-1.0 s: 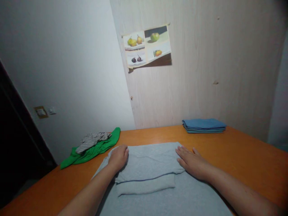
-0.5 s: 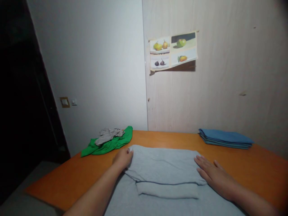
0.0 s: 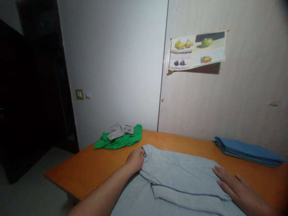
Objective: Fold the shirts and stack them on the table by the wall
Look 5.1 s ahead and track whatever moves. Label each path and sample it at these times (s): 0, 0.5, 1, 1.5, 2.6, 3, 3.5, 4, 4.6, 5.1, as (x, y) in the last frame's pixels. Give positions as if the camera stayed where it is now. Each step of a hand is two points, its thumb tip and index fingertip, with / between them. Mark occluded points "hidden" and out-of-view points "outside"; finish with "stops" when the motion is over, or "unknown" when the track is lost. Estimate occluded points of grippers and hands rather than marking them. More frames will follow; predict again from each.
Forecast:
light grey shirt: (176, 189) (175, 186) (173, 186) (177, 189) (180, 181) (181, 180) (180, 182) (180, 182) (181, 182) (189, 187)
left hand: (141, 155)/(143, 158) (140, 151)/(141, 151) (138, 151)/(140, 148) (138, 145)/(140, 145) (140, 146)/(141, 146) (141, 146)/(142, 144) (136, 142)/(136, 145) (140, 146)/(139, 149) (140, 144)/(140, 144) unknown
right hand: (218, 185)/(212, 171) (220, 186)/(214, 171) (221, 186)/(215, 172) (220, 185)/(214, 171) (150, 150)/(150, 154) (146, 154)/(146, 154) (136, 162)/(135, 159) (141, 156)/(142, 159) (132, 170)/(135, 172) (134, 170)/(137, 173)

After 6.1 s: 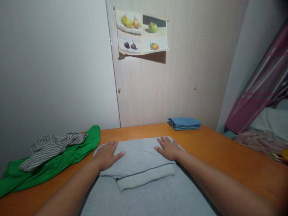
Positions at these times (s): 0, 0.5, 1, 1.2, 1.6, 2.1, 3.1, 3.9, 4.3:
light grey shirt: (144, 180) (144, 180) (144, 180) (143, 187) (144, 187) (145, 184) (142, 160) stops
left hand: (123, 155)/(117, 144) (113, 167)/(111, 158) outside outside outside outside (107, 151)/(106, 150) (130, 141)/(129, 144) (141, 144)/(141, 141)
right hand: (155, 149)/(158, 140) (163, 157)/(162, 148) outside outside outside (254, 198)/(238, 175) unknown

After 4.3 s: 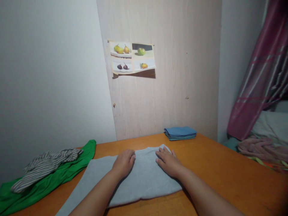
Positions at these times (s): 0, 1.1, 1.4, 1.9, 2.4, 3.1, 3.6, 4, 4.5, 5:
light grey shirt: (140, 177) (143, 198) (139, 198) (141, 198) (142, 200) (143, 202) (141, 195) (141, 199) (134, 202) (134, 202)
left hand: (134, 157)/(135, 154) (128, 175)/(127, 167) (98, 169)/(97, 163) (105, 176)/(102, 175) (108, 177)/(103, 181) (104, 180)/(101, 183) (103, 173)/(99, 178) (99, 167)/(98, 163) (116, 183)/(110, 173) (108, 182)/(104, 172)
right hand: (158, 161)/(156, 154) (169, 157)/(168, 158) (168, 157)/(170, 157) (171, 156)/(172, 157) (169, 151)/(170, 151) (171, 153)/(172, 154) (172, 155)/(171, 147) (170, 151)/(169, 145) (159, 167)/(161, 158) (158, 167)/(161, 157)

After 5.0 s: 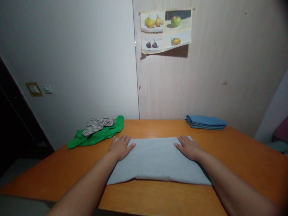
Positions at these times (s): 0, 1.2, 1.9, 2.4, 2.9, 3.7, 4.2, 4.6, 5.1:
light grey shirt: (157, 159) (157, 159) (157, 159) (154, 160) (160, 160) (169, 158) stops
left hand: (135, 144)/(130, 138) (145, 165)/(141, 150) (126, 157)/(121, 147) (115, 155)/(109, 157) unknown
right hand: (175, 144)/(178, 138) (170, 158)/(175, 147) (181, 154)/(186, 145) stops

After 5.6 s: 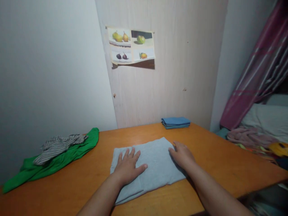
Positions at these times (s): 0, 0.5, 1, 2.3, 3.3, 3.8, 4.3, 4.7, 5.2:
light grey shirt: (148, 167) (150, 167) (141, 171) (138, 170) (138, 171) (137, 171) (136, 172) (136, 171) (142, 170)
left hand: (147, 166)/(139, 152) (148, 165)/(140, 152) (147, 167)/(141, 152) (114, 145)/(117, 146) unknown
right hand: (170, 149)/(173, 143) (169, 151)/(170, 152) (149, 165)/(147, 159) (141, 162)/(140, 163) (135, 157)/(136, 156) (125, 161)/(130, 160) (126, 163)/(125, 156) (125, 162)/(126, 157) (146, 139)/(144, 136)

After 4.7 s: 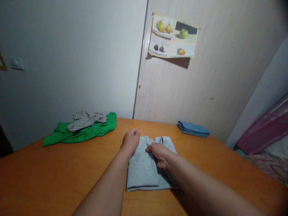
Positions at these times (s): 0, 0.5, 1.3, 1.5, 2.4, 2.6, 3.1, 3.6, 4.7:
light grey shirt: (151, 163) (156, 164) (156, 164) (156, 164) (145, 153) (144, 157) (146, 158) (151, 158) (155, 161)
left hand: (139, 132)/(140, 135) (152, 150)/(151, 144) (153, 150)/(150, 143) (153, 151)/(150, 143) (132, 126)/(141, 130) (130, 126)/(135, 130) (140, 135)/(140, 139) (142, 136)/(137, 141) (136, 152)/(144, 148)
right hand: (145, 151)/(145, 147) (167, 136)/(164, 133) (174, 144)/(173, 146) (175, 156)/(179, 161) (139, 175)/(132, 162) (128, 187)/(125, 186) (147, 187)/(142, 182) (166, 176)/(163, 159) (175, 189)/(163, 171)

